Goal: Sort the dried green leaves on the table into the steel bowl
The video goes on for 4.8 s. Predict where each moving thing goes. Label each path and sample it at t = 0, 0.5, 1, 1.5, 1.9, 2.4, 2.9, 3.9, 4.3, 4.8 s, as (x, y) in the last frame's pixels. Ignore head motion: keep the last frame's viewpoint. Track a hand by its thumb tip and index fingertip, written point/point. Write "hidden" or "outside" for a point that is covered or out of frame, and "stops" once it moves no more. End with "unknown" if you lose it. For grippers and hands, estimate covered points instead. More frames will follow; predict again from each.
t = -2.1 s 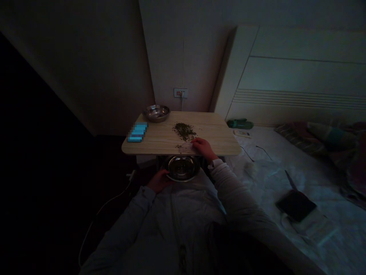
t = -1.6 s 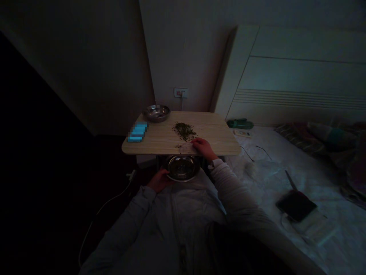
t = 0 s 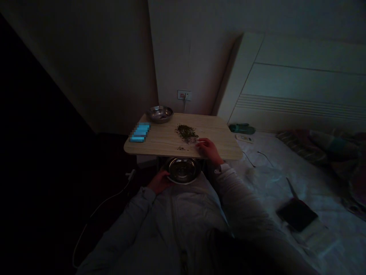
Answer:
clear plastic semicircular scraper: (193, 141) (188, 149) (189, 147) (188, 148) (188, 146) (188, 147) (187, 147) (187, 146) (187, 146) (190, 143)
right hand: (197, 143)/(196, 142) (194, 150)/(191, 149) (194, 148)/(190, 146) (195, 150)/(191, 148) (193, 147)/(189, 145) (194, 149)/(190, 147) (193, 149)/(189, 147) (193, 148)/(189, 146) (193, 149)/(189, 146) (194, 145)/(191, 143)

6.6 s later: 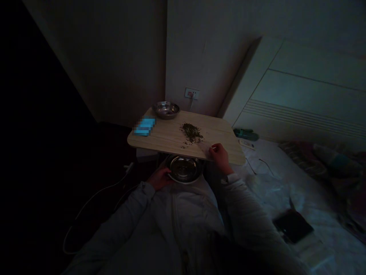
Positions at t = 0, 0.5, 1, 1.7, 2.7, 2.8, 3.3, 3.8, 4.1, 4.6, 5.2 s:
clear plastic semicircular scraper: (205, 147) (213, 144) (198, 141) (186, 144) (192, 142) (192, 142) (191, 142) (190, 142) (190, 143) (196, 147) (199, 152)
right hand: (209, 148)/(210, 148) (218, 144)/(220, 144) (201, 140)/(204, 139) (191, 147)/(189, 143) (195, 143)/(193, 140) (195, 144)/(193, 141) (194, 143)/(193, 140) (193, 143)/(191, 140) (193, 144)/(191, 140) (200, 147)/(198, 144) (205, 160)/(201, 157)

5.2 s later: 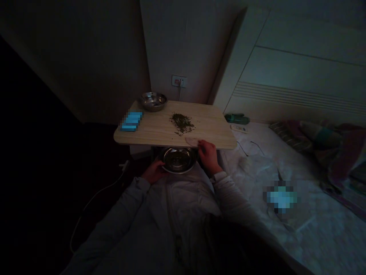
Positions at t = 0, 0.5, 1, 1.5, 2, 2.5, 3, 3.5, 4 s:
clear plastic semicircular scraper: (192, 142) (192, 141) (192, 142) (195, 142) (193, 142) (191, 137) (179, 137) stops
right hand: (198, 149)/(195, 146) (198, 150)/(194, 145) (198, 152)/(194, 145) (211, 158)/(209, 149) (194, 148)/(193, 143) (194, 143)/(191, 141) (183, 142)/(180, 141) stops

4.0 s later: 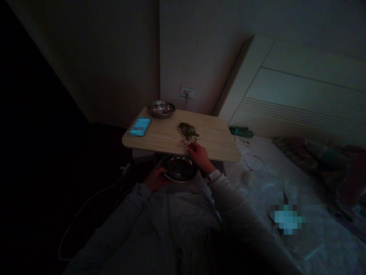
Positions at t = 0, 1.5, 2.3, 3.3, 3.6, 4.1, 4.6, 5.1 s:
steel bowl: (181, 168) (180, 168) (178, 168) (172, 167) stops
clear plastic semicircular scraper: (184, 144) (185, 145) (184, 142) (177, 141) (175, 142) (180, 146) (189, 148) (197, 147)
left hand: (168, 171)/(168, 167) (168, 171)/(169, 165) (167, 171)/(167, 163) (161, 172)/(160, 161) stops
right hand: (188, 150)/(185, 148) (188, 150)/(186, 148) (186, 147)/(185, 147) (182, 145)/(179, 145) (175, 148)/(174, 144) (181, 151)/(183, 143) (190, 152)/(191, 145) (199, 152)/(199, 144)

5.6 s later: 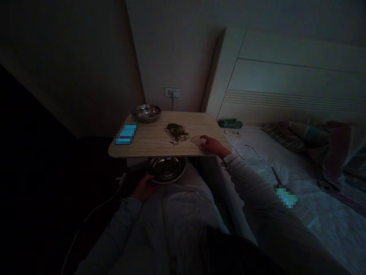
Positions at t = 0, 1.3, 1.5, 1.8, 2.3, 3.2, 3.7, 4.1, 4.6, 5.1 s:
clear plastic semicircular scraper: (197, 141) (196, 139) (197, 133) (184, 138) (180, 137) (176, 139) (176, 139) (174, 140) (173, 142) (177, 139)
right hand: (201, 145)/(199, 139) (205, 141)/(200, 138) (203, 138)/(199, 136) (187, 142)/(183, 136) (181, 139)/(180, 138) (178, 141)/(176, 141) (179, 141)/(176, 141) (178, 142)/(176, 142) (177, 144)/(175, 144) (179, 142)/(179, 141)

